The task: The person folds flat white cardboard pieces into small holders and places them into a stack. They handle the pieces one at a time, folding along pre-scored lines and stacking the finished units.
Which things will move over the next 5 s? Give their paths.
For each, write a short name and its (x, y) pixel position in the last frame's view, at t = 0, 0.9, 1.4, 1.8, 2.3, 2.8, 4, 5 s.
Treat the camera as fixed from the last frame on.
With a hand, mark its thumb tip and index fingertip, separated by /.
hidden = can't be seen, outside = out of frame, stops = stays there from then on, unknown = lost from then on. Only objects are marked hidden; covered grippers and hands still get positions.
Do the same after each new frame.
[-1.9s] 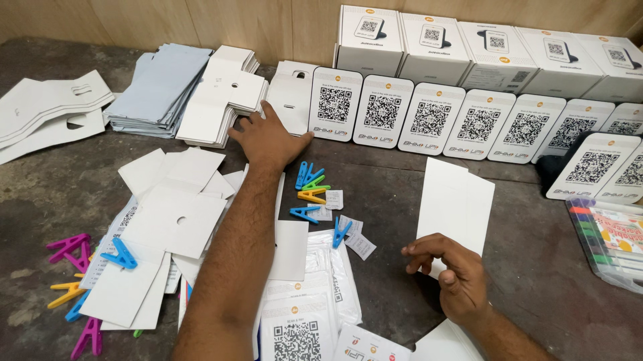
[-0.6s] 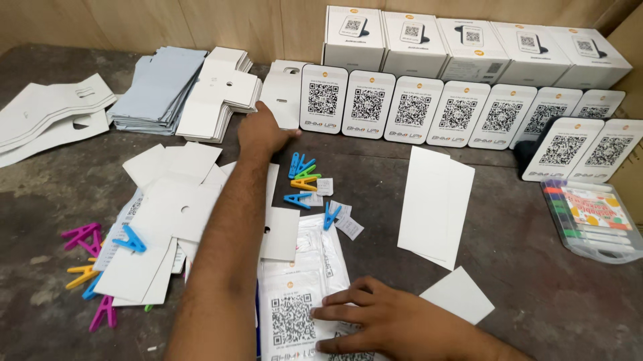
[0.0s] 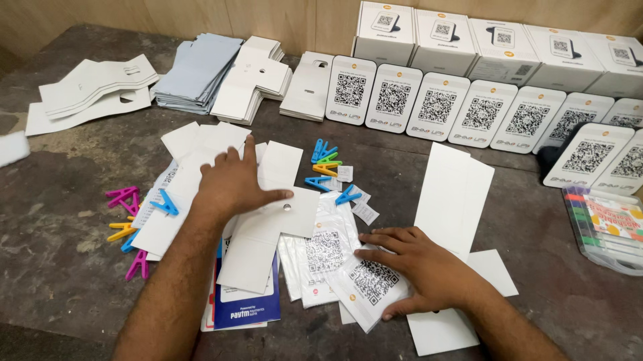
white T-shaped cardboard pieces: (191, 191) (242, 163) (381, 207) (386, 191) (371, 183) (385, 206) (471, 179) (251, 41)
QR code card in plastic sleeve: (372, 281) (375, 280) (370, 265) stops
left hand: (292, 198)/(252, 137) (237, 141)/(219, 103) (340, 212)/(331, 193) (390, 257)/(342, 173) (376, 237)/(339, 176) (356, 235)/(350, 211) (376, 247)/(357, 180) (251, 95)/(209, 55)
right hand: (384, 322)/(357, 251) (378, 313)/(361, 249) (390, 327)/(381, 269) (396, 285)/(408, 220) (400, 295)/(412, 233) (412, 266)/(437, 239) (446, 237)/(453, 228) (428, 222)/(423, 199)

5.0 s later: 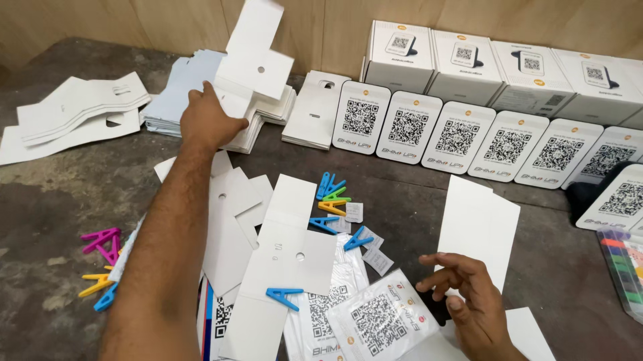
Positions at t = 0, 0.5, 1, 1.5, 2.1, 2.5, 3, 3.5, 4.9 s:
white T-shaped cardboard pieces: (249, 65) (251, 90) (253, 90) (245, 103) stops
white rectangular cardboard sheets: (477, 229) (477, 229) (477, 229) (477, 229) (477, 229) (477, 229) (471, 244) (478, 234) (396, 269)
left hand: (248, 125)/(202, 81) (254, 136)/(219, 117) (253, 138)/(221, 118) (312, 216)/(293, 173) (304, 262)/(283, 219) (297, 251)/(277, 214) (293, 254)/(278, 219) (301, 260)/(296, 227) (315, 278)/(318, 243)
right hand: (452, 293)/(442, 258) (446, 298)/(437, 262) (453, 306)/(443, 269) (413, 322)/(408, 280) outside/(376, 311) (415, 301)/(434, 256) (446, 303)/(481, 250) (480, 290)/(525, 249) (448, 298)/(459, 286)

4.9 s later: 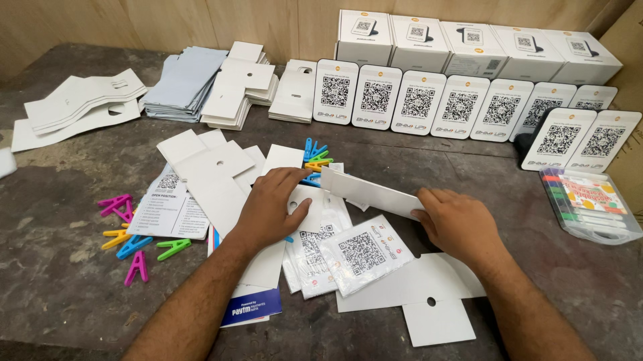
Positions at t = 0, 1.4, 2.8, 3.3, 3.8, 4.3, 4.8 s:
white rectangular cardboard sheets: (374, 196) (436, 152) (174, 65) (180, 63) (208, 63) stops
QR code card in plastic sleeve: (364, 253) (364, 253) (364, 253) (364, 253) (356, 258) (367, 246) (351, 215)
left hand: (306, 201)/(307, 172) (320, 206)/(324, 186) (178, 103)/(147, 92) (183, 96)/(159, 85) (305, 188)/(294, 143) (345, 301)/(353, 212) (318, 222)/(327, 197)
right hand: (415, 209)/(423, 199) (402, 197)/(400, 194) (408, 207)/(396, 193) (408, 211)/(394, 199) (373, 277)/(362, 218) (383, 278)/(371, 213) (407, 304)/(397, 238)

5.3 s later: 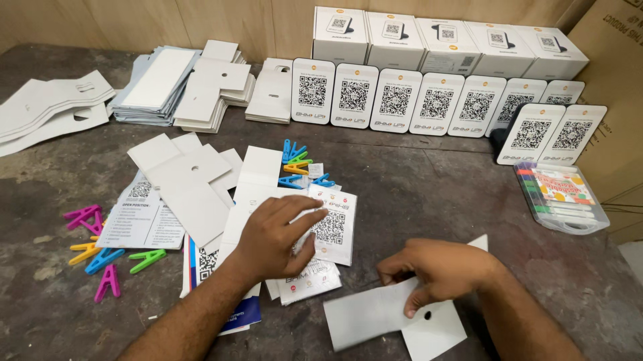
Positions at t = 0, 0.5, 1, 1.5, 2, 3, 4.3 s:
white T-shaped cardboard piece: (407, 301) (400, 272) (396, 256) (206, 9) (207, 64) (210, 77) (210, 77)
QR code card in plastic sleeve: (329, 226) (329, 215) (329, 215) (329, 215) (329, 215) (330, 223) (349, 239)
left hand: (308, 236)/(322, 212) (340, 303)/(354, 243) (340, 250)/(354, 220) (229, 60)/(179, 30) (217, 99)/(186, 102) (312, 240)/(301, 183) (331, 258)/(335, 218)
right hand: (403, 321)/(396, 292) (372, 256)/(379, 244) (373, 243)/(384, 228) (367, 242)/(374, 209) (358, 242)/(351, 214) (345, 267)/(336, 220) (370, 243)/(376, 235)

